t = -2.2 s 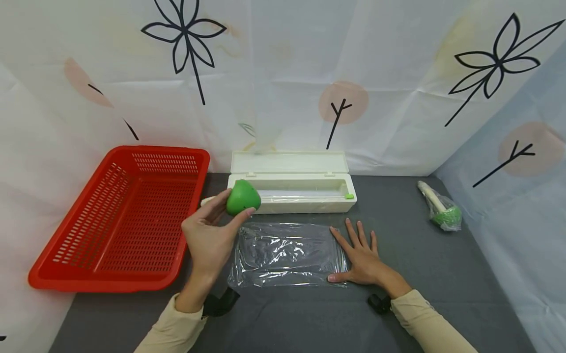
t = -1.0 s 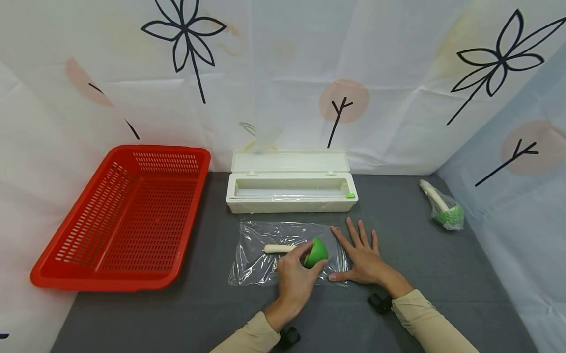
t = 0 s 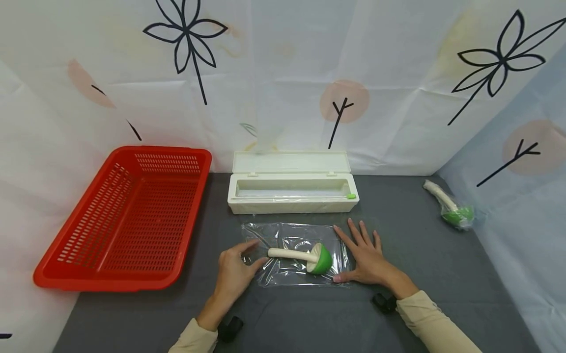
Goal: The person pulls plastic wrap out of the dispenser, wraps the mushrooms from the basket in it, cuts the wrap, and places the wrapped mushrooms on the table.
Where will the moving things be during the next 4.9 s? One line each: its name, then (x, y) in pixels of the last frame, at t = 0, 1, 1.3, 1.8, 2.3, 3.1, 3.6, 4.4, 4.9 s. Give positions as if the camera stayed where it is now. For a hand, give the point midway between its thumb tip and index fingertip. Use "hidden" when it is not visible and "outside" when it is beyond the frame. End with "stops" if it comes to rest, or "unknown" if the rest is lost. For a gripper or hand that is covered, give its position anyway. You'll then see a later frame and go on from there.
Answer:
toy mushroom with green cap and white stem: (305, 257) (305, 257) (305, 257) (304, 247) (299, 231) (301, 230) (301, 229) (306, 217) (305, 192)
sheet of clear plastic wrap: (293, 254) (292, 252) (293, 252) (293, 248) (292, 230) (292, 227) (292, 226) (293, 213) (294, 190)
left hand: (261, 252) (242, 281) (243, 276) (244, 261) (244, 222) (248, 219) (252, 227) (251, 210) (249, 183)
right hand: (334, 253) (342, 283) (345, 273) (343, 259) (340, 221) (333, 217) (332, 224) (335, 208) (340, 186)

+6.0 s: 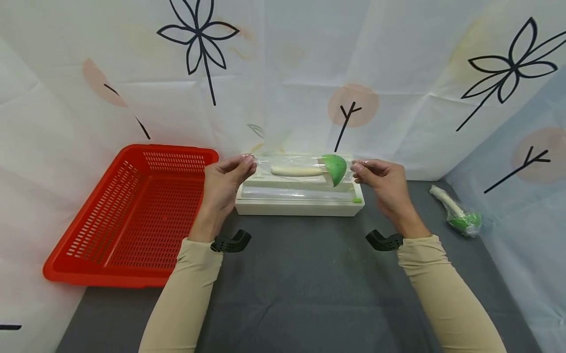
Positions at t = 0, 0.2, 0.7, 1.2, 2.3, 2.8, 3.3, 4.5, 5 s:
toy mushroom with green cap and white stem: (314, 171) (316, 169) (320, 166) (321, 167) (314, 236) (312, 244) (310, 240) (307, 228) (306, 223)
sheet of clear plastic wrap: (303, 167) (304, 165) (307, 162) (308, 162) (306, 230) (304, 236) (303, 235) (300, 227) (300, 224)
left hand: (251, 158) (250, 156) (250, 153) (248, 156) (264, 227) (269, 240) (271, 234) (278, 234) (277, 225)
right hand: (353, 165) (356, 162) (363, 157) (367, 156) (346, 233) (338, 243) (337, 235) (323, 230) (323, 224)

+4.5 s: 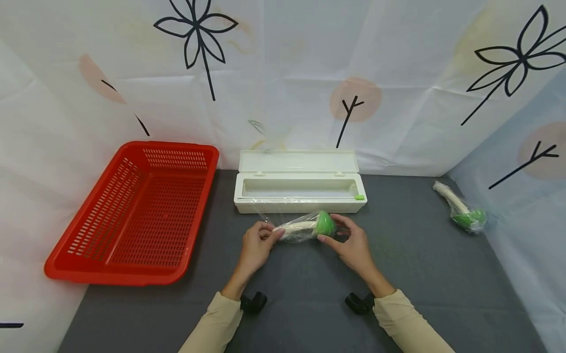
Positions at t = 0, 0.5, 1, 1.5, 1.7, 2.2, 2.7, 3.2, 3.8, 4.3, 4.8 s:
green slide cutter of the wrap dispenser: (359, 197) (359, 197) (359, 197) (359, 197) (359, 197) (359, 197) (361, 198) (344, 198) stops
left hand: (278, 231) (278, 223) (275, 220) (276, 222) (261, 215) (247, 193) (243, 195) (244, 195) (242, 194) (290, 190) (344, 197)
right hand: (325, 227) (324, 222) (330, 221) (331, 225) (350, 213) (348, 198) (354, 199) (347, 199) stops

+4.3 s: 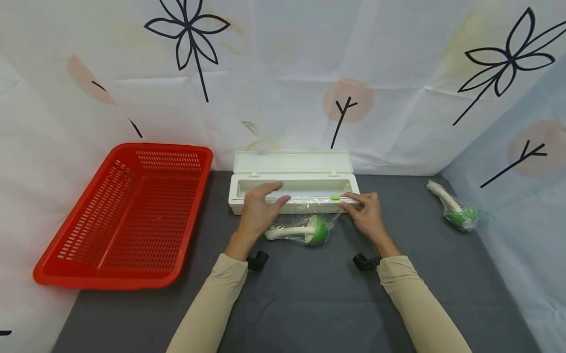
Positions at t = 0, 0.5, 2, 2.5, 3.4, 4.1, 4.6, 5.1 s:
green slide cutter of the wrap dispenser: (335, 198) (335, 197) (277, 198) (263, 199) (261, 198) (233, 198) stops
left hand: (285, 191) (338, 197) (277, 199) (261, 200) (245, 191) (230, 193) (263, 225) (277, 236)
right hand: (341, 201) (342, 201) (341, 201) (342, 201) (341, 201) (346, 196) (336, 224) (318, 235)

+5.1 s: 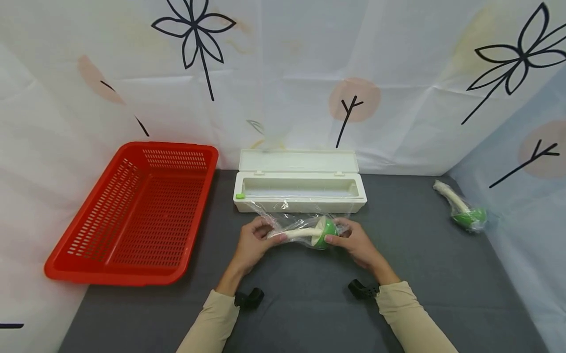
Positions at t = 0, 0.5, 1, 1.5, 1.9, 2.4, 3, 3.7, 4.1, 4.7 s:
toy mushroom with green cap and white stem: (307, 233) (307, 231) (308, 230) (306, 237) (307, 238) (304, 238) (309, 232) (317, 235) (338, 234) (433, 199)
sheet of clear plastic wrap: (302, 229) (303, 228) (305, 228) (306, 237) (307, 238) (304, 238) (308, 232) (316, 235) (336, 233) (431, 197)
left hand: (282, 235) (290, 229) (291, 225) (299, 235) (301, 239) (301, 238) (295, 228) (245, 218) (191, 233) (192, 232)
right hand: (322, 234) (316, 229) (313, 228) (315, 220) (311, 227) (312, 221) (313, 223) (324, 239) (344, 238) (434, 200)

